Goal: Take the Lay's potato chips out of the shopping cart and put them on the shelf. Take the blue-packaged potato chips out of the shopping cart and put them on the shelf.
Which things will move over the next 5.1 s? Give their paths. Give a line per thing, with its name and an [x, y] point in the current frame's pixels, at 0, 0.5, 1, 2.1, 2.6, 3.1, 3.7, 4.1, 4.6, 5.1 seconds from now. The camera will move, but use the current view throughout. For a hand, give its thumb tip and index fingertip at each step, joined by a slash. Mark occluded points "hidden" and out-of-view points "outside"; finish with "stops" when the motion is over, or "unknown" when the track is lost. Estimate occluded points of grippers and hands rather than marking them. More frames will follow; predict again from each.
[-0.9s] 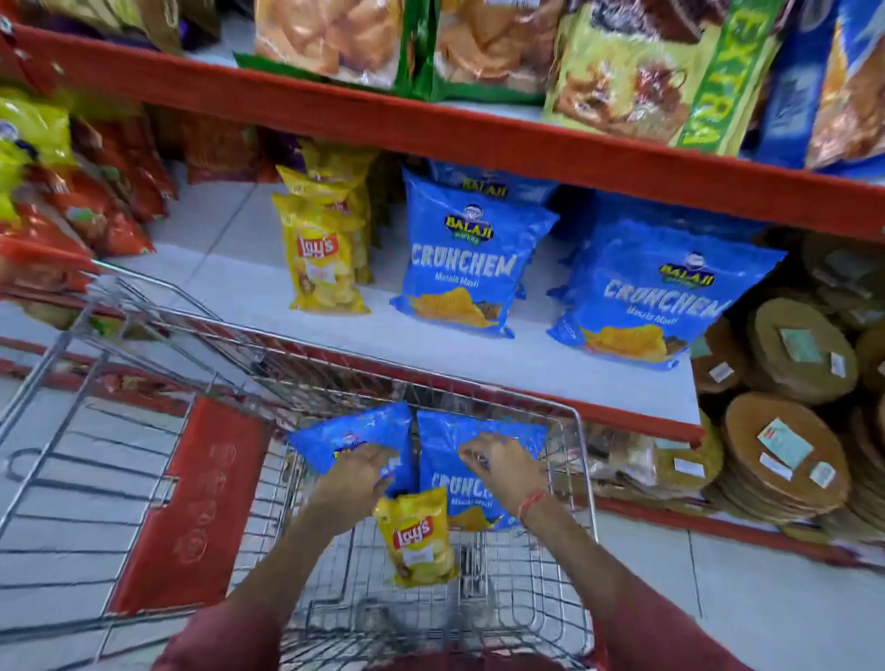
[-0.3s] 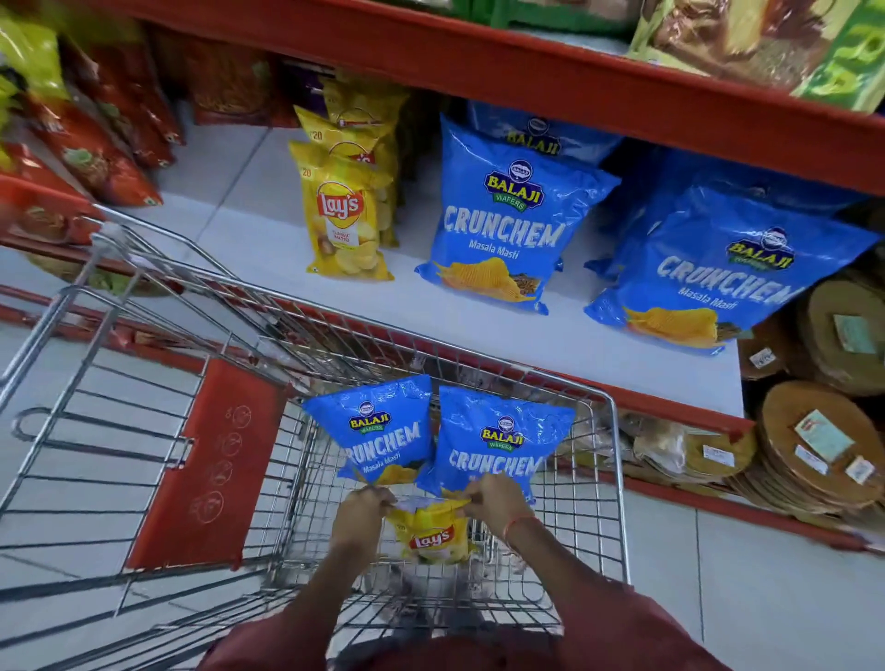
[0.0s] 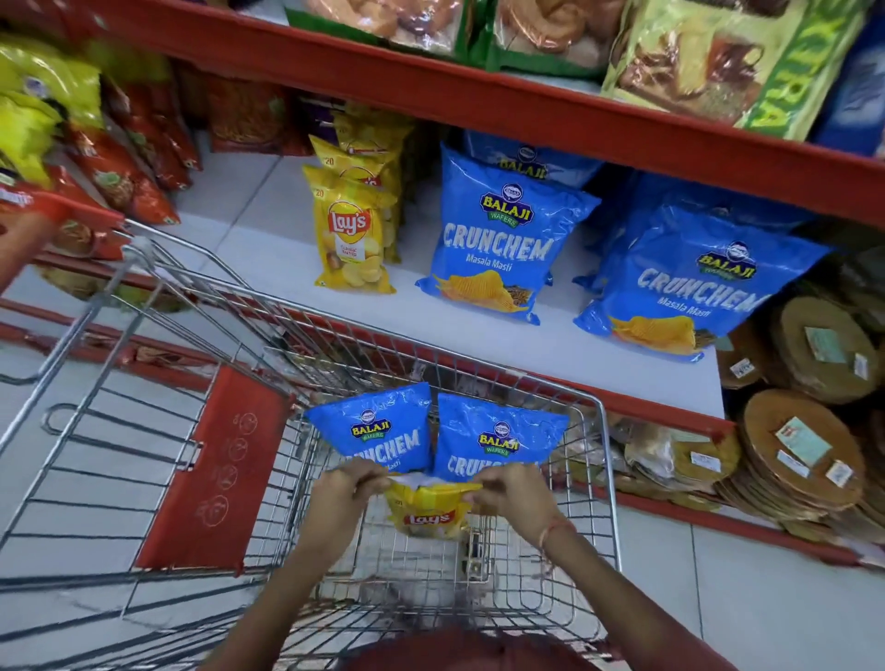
yellow Lay's chips bag: [430, 509] [394, 340] [362, 257] [365, 268] stops
blue Balaji Crunchem chips bag: [495, 443] [495, 443] [495, 443] [492, 456] [486, 477] [521, 373] [536, 295] [531, 293] [542, 283] [542, 283]
blue Balaji Crunchem chips bag: [378, 434] [378, 434] [378, 434] [378, 434] [378, 434] [378, 434] [378, 434] [378, 434] [378, 434] [379, 456]
left hand: [388, 485]/[389, 483] [329, 303]/[334, 296] [313, 219]/[309, 217] [449, 414]/[455, 412] [438, 467]/[433, 451] [432, 327]/[427, 316] [479, 222]/[468, 214] [451, 247]/[442, 222] [341, 409]/[338, 381] [320, 435]/[326, 432]
right hand: [463, 496]/[465, 490] [450, 319]/[451, 311] [397, 219]/[400, 215] [570, 437]/[566, 426] [554, 448]/[551, 448] [627, 328]/[626, 322] [628, 231]/[625, 228] [583, 246]/[597, 224] [428, 395]/[430, 388] [417, 417]/[411, 410]

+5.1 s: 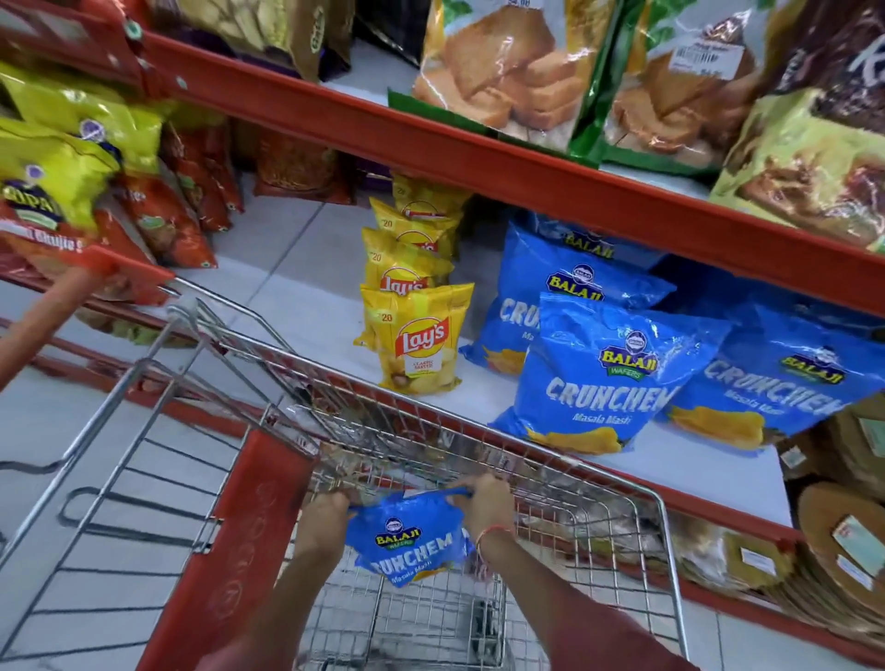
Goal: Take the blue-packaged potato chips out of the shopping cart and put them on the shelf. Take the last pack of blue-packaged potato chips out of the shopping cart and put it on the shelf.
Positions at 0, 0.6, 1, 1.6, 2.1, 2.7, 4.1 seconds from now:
yellow Lay's chips bag: [420, 340] [420, 340] [420, 340] [420, 340] [420, 340] [414, 337] [388, 330]
blue Balaji Crunchem chips bag: [408, 537] [538, 547] [797, 491] [783, 449] [794, 454] stops
left hand: [347, 511]/[353, 506] [480, 494]/[487, 490] [782, 428]/[783, 419] [775, 370]/[790, 362] [600, 336]/[597, 318] [373, 290]/[365, 288] [533, 299]/[534, 306]
right hand: [456, 498]/[449, 490] [651, 509]/[651, 503] outside outside [736, 337]/[735, 322] [449, 291]/[453, 284] [717, 331]/[714, 331]

